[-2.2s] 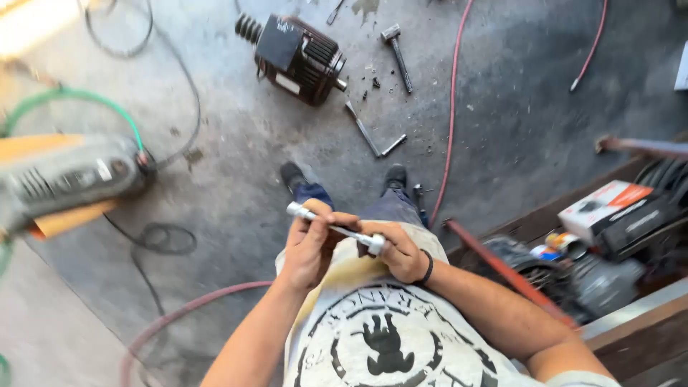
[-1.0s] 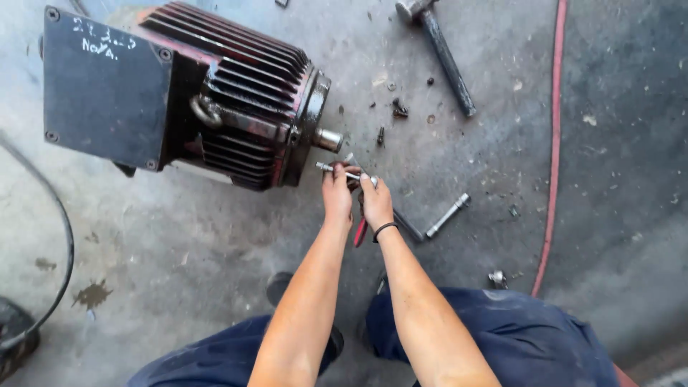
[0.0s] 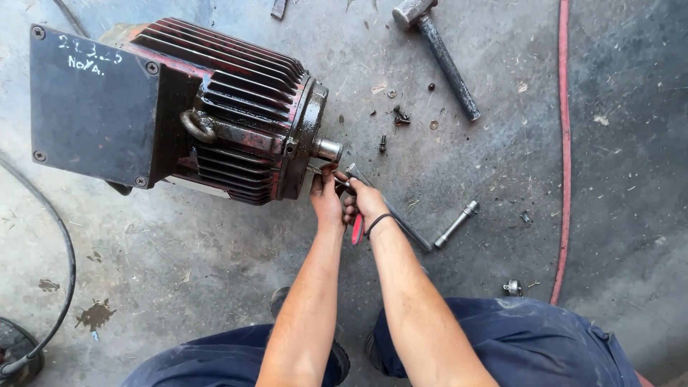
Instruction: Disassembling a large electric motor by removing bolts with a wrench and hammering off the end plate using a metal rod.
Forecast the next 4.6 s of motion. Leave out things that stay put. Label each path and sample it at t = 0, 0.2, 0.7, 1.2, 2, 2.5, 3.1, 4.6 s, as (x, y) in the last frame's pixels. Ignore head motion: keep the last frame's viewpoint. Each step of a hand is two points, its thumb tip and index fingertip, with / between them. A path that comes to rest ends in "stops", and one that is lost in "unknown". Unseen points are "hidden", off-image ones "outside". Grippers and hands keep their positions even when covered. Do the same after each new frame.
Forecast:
red-handled ratchet wrench: (358, 217) (351, 226) (361, 192) (356, 221) (365, 222) (367, 188) (362, 219) (370, 213)
right hand: (351, 181)/(349, 190) (357, 178)/(356, 186) (352, 179)/(351, 185) (342, 173)/(350, 186) (356, 173)/(351, 182) (367, 177)/(361, 177) (356, 209)/(355, 192) (362, 183)/(357, 191)

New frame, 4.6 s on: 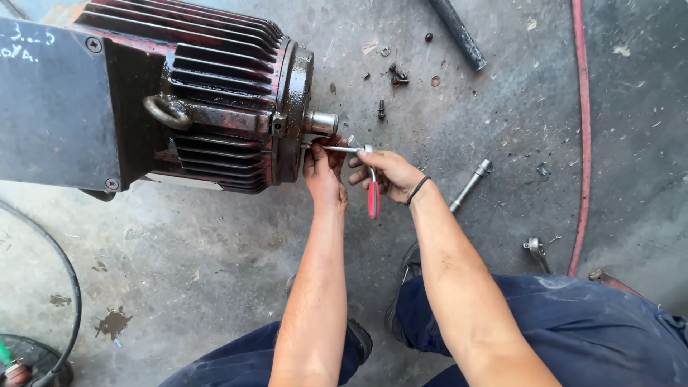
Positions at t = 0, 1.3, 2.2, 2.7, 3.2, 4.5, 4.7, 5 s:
red-handled ratchet wrench: (373, 184) (362, 192) (361, 178) (359, 186) (365, 186) (382, 186) (374, 190) (370, 195)
slim socket extension bar: (333, 148) (333, 150) (333, 154) (332, 151) (330, 145) (343, 130) stops
left hand: (311, 143)/(322, 140) (325, 139)/(324, 137) (332, 146)/(330, 152) (333, 142)/(334, 149) (321, 140)/(324, 141) (344, 129)/(355, 121) (343, 130)/(358, 126) (340, 131)/(358, 129)
right hand: (360, 153)/(356, 162) (350, 157)/(351, 164) (351, 176)/(355, 161) (354, 170)/(355, 160) (359, 151)/(356, 156) (369, 121)/(366, 144) (369, 124)/(364, 147) (368, 123)/(364, 140)

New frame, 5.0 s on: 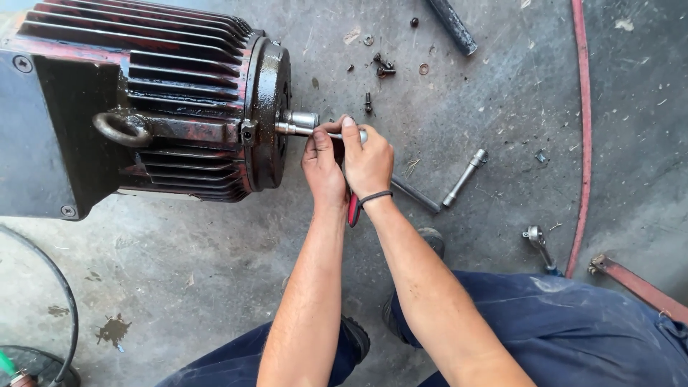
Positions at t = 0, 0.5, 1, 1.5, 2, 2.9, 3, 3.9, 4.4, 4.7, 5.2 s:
red-handled ratchet wrench: (355, 196) (364, 136) (374, 178) (371, 155) (354, 120) (369, 170) (359, 157) (350, 129) (364, 121) (362, 100) (369, 140)
slim socket extension bar: (317, 132) (318, 134) (326, 132) (339, 132) (321, 138) (327, 123) (323, 124) (308, 122) (327, 132) stops
left hand: (319, 132)/(338, 128) (312, 134)/(335, 127) (319, 128)/(338, 127) (323, 125)/(346, 125) (306, 130)/(332, 128) (305, 121)/(325, 113) (301, 122)/(323, 112) (289, 129)/(308, 114) (307, 123)/(325, 123) stops
right hand: (348, 121)/(347, 138) (351, 126)/(352, 126) (348, 119)/(351, 136) (357, 138)/(364, 128) (357, 144)/(350, 141) (355, 136)/(350, 132) (345, 157)/(346, 134) (340, 142)/(336, 131) (358, 143)/(353, 136) (358, 124)/(344, 125) (353, 152)/(350, 132)

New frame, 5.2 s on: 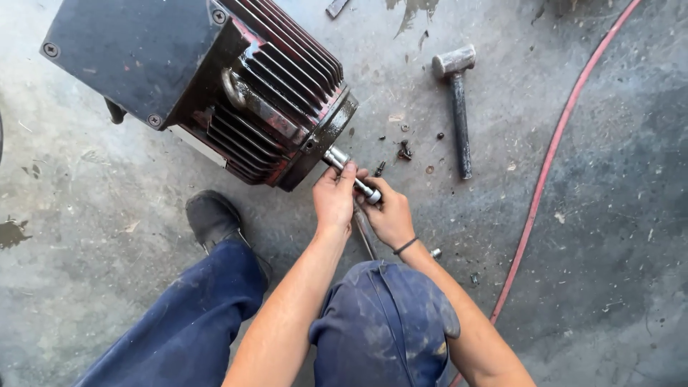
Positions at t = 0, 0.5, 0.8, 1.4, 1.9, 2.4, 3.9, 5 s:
red-handled ratchet wrench: (375, 199) (386, 174) (358, 224) (381, 173) (375, 213) (365, 198) (376, 203) (366, 205)
slim socket extension bar: (350, 175) (347, 173) (350, 171) (349, 174) (374, 173) (361, 154) (363, 155) (362, 160)
left hand: (350, 165)/(355, 168) (355, 167)/(355, 166) (348, 168)/(355, 149) (350, 165)/(356, 163) (380, 193)/(371, 166) (364, 176)/(361, 145) (373, 167)/(378, 160) (366, 161)/(378, 161)
right hand: (360, 200)/(365, 185) (375, 191)/(367, 183) (368, 197)/(364, 194) (362, 192)/(369, 179) (390, 191)/(381, 192) (381, 167)/(374, 172) (391, 159)/(371, 172) (373, 173)/(369, 178)

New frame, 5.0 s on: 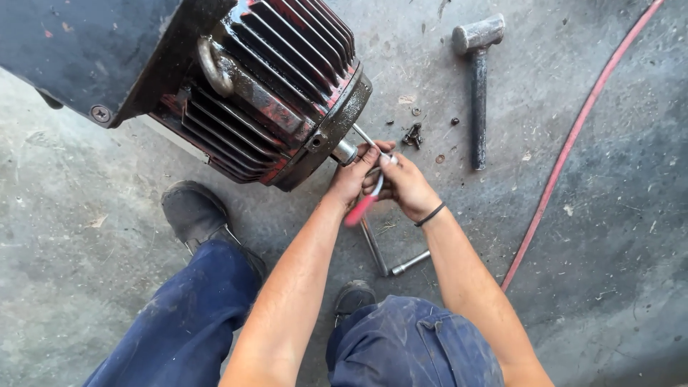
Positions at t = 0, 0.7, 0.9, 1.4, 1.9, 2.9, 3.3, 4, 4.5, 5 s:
red-handled ratchet wrench: (373, 193) (377, 184) (378, 185) (393, 186) (376, 186) (435, 217) (426, 232) stops
slim socket extension bar: (370, 141) (374, 137) (374, 139) (371, 137) (373, 141) (358, 195) (371, 196) (348, 166) stops
left hand: (375, 143)/(388, 143) (354, 160)/(362, 154) (347, 192)/(348, 173) (338, 158)/(342, 151) (367, 162)/(378, 151) (362, 197)/(355, 181) (385, 208)/(361, 189) (350, 170)/(350, 158) (348, 168)/(350, 152) (357, 171)/(349, 153)
right hand: (382, 157)/(376, 162) (391, 150)/(385, 152) (388, 151)/(384, 152) (398, 142)/(379, 166) (377, 159)/(377, 158) (426, 215)/(416, 198) (393, 219)/(388, 201) (378, 176)/(368, 185) (381, 181)/(365, 206) (369, 185)/(371, 183)

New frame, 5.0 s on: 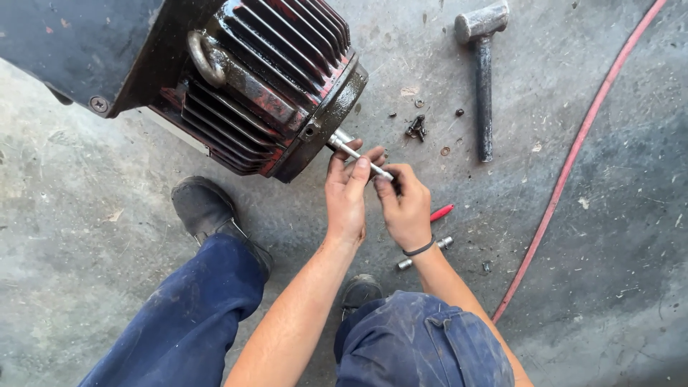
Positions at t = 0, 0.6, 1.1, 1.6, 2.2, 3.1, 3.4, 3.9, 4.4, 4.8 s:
slim socket extension bar: (361, 158) (362, 158) (359, 161) (360, 162) (375, 179) (346, 212) (346, 201) (336, 178) stops
steel bolt: hidden hidden hidden hidden hidden (390, 163) (393, 139) stops
left hand: (365, 160)/(358, 142) (362, 151)/(362, 138) (366, 157)/(366, 143) (363, 159)/(364, 143) (376, 174)/(384, 166) (349, 202)/(354, 203) (342, 196)/(347, 193) (334, 174)/(331, 176) (335, 167)/(332, 171) (334, 166)/(331, 166)
right hand: (379, 174)/(381, 172) (388, 177)/(371, 190) (400, 165)/(376, 189) (378, 184)/(386, 178) (384, 204)/(396, 195) (391, 174)/(395, 170) (419, 174)/(419, 170) (355, 195)/(349, 193) (362, 178)/(348, 200) (344, 192)/(349, 186)

